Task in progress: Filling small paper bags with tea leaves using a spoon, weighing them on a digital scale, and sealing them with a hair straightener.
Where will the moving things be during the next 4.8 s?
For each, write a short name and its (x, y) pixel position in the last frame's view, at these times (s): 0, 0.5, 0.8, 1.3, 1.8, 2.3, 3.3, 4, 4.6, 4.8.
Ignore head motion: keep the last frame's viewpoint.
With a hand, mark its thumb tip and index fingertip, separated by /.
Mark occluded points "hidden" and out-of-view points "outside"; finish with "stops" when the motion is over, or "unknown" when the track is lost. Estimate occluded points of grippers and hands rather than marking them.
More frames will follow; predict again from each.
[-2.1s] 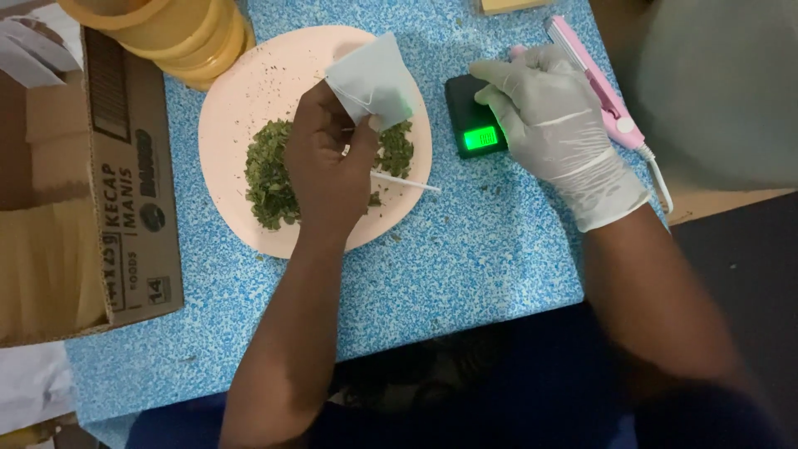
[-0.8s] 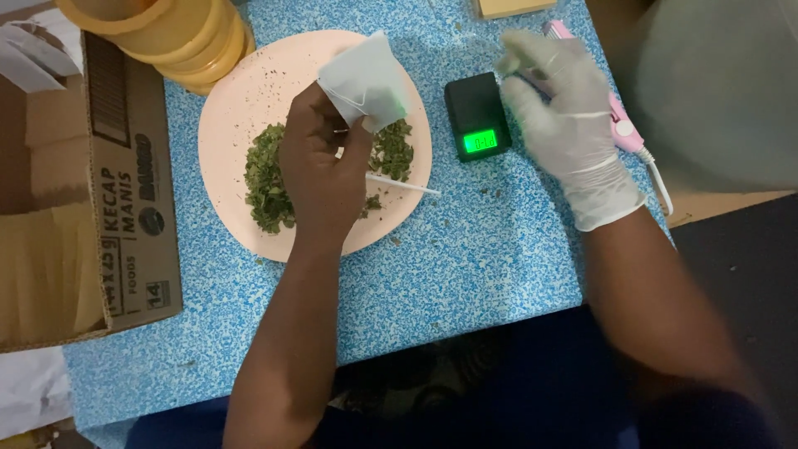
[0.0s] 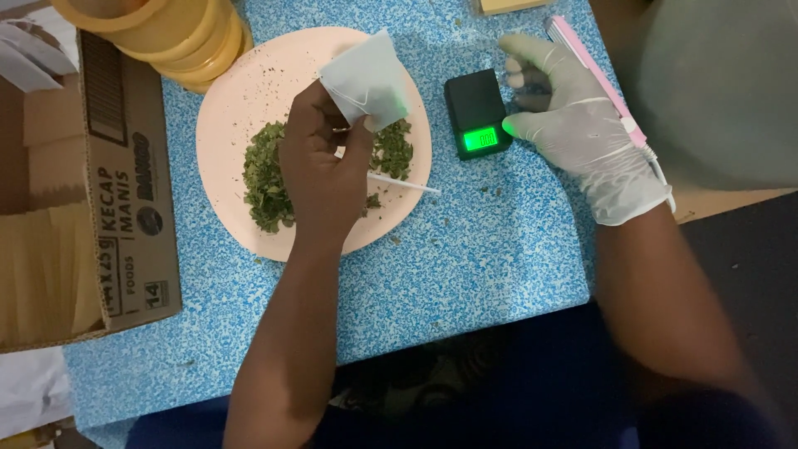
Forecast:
white paper tea bag: (367, 82) (368, 83) (371, 83) (418, 105) (458, 81) (480, 85) stops
left hand: (371, 118)/(346, 80) (371, 121)/(347, 80) (373, 122)/(352, 83) (415, 143)/(393, 98) (410, 141)/(388, 91) stops
right hand: (513, 129)/(501, 45) (510, 130)/(498, 47) (514, 121)/(500, 44) (462, 123)/(452, 64) (483, 105)/(483, 39) (503, 97)/(509, 32) (524, 49)/(543, 27) stops

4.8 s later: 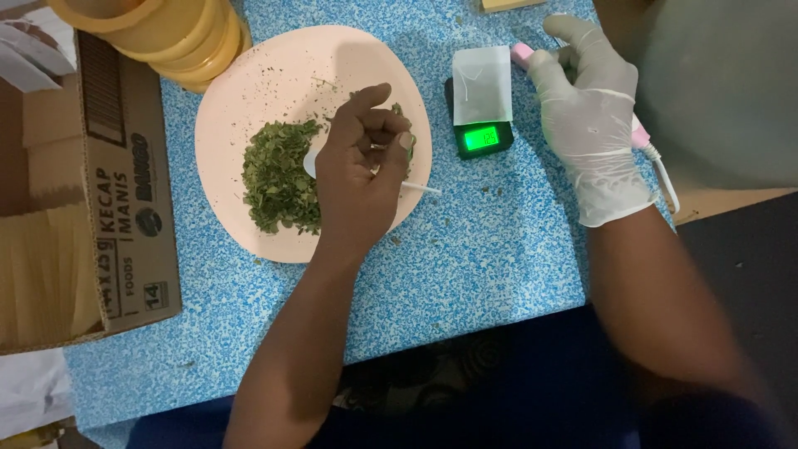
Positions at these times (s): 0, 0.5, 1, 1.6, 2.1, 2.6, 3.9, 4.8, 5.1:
white paper tea bag: (483, 85) (483, 85) (483, 85) (483, 85) (484, 86) (439, 76) (267, 117) stops
left hand: (405, 138)/(388, 93) (405, 138)/(388, 94) (405, 139)/(388, 94) (401, 138)/(387, 94) (401, 137)/(387, 94) (367, 125)/(340, 68) (294, 149)/(274, 130) stops
right hand: (524, 50)/(545, 24) (524, 49)/(543, 25) (522, 50)/(541, 24) (519, 70)/(516, 43) (524, 68)/(506, 47) (477, 68)/(494, 10) (494, 107)/(481, 76) (497, 103)/(479, 77) (505, 105)/(500, 61)

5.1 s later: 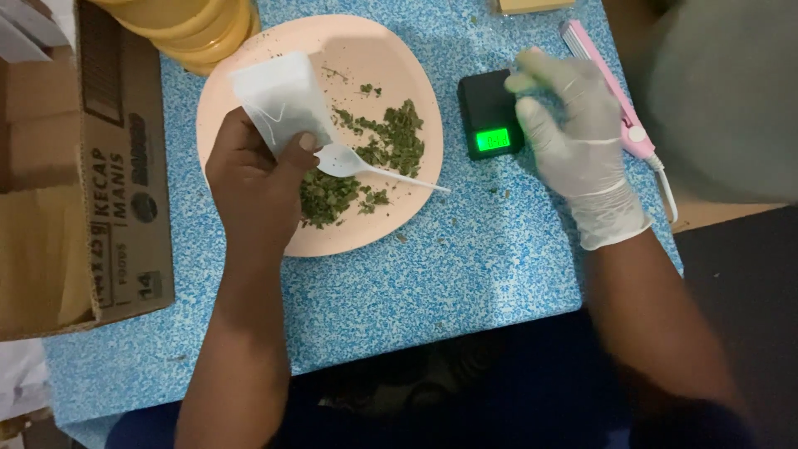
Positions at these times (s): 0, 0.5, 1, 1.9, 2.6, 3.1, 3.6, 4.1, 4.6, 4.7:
white paper tea bag: (284, 105) (292, 108) (292, 109) (371, 131) (495, 75) (508, 69) (497, 79) (495, 89) stops
left hand: (311, 138)/(291, 118) (321, 140)/(302, 133) (320, 144)/(302, 129) (392, 168)/(364, 142) (405, 160)/(386, 112) (384, 154)/(370, 116) (383, 153)/(370, 117) (381, 153)/(369, 118) (374, 154)/(361, 118) (374, 155)/(360, 118)
right hand: (525, 105)/(521, 60) (528, 123)/(530, 55) (522, 130)/(528, 58) (481, 138)/(468, 88) (521, 91)/(523, 26) (531, 77)/(544, 12) (521, 85)/(529, 27) (538, 73)/(531, 46) (539, 52)/(553, 34) (539, 52)/(555, 34)

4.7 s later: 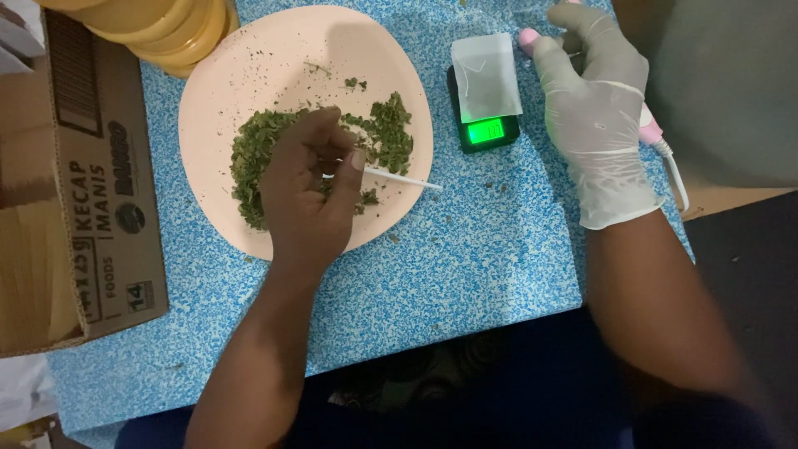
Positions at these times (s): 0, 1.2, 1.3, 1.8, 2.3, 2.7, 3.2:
right hand: (531, 35)/(548, 14) (532, 35)/(550, 13) (531, 35)/(550, 13) (530, 36)/(549, 16) (528, 46)/(531, 32) (517, 68)/(519, 40) (530, 58)/(519, 28)

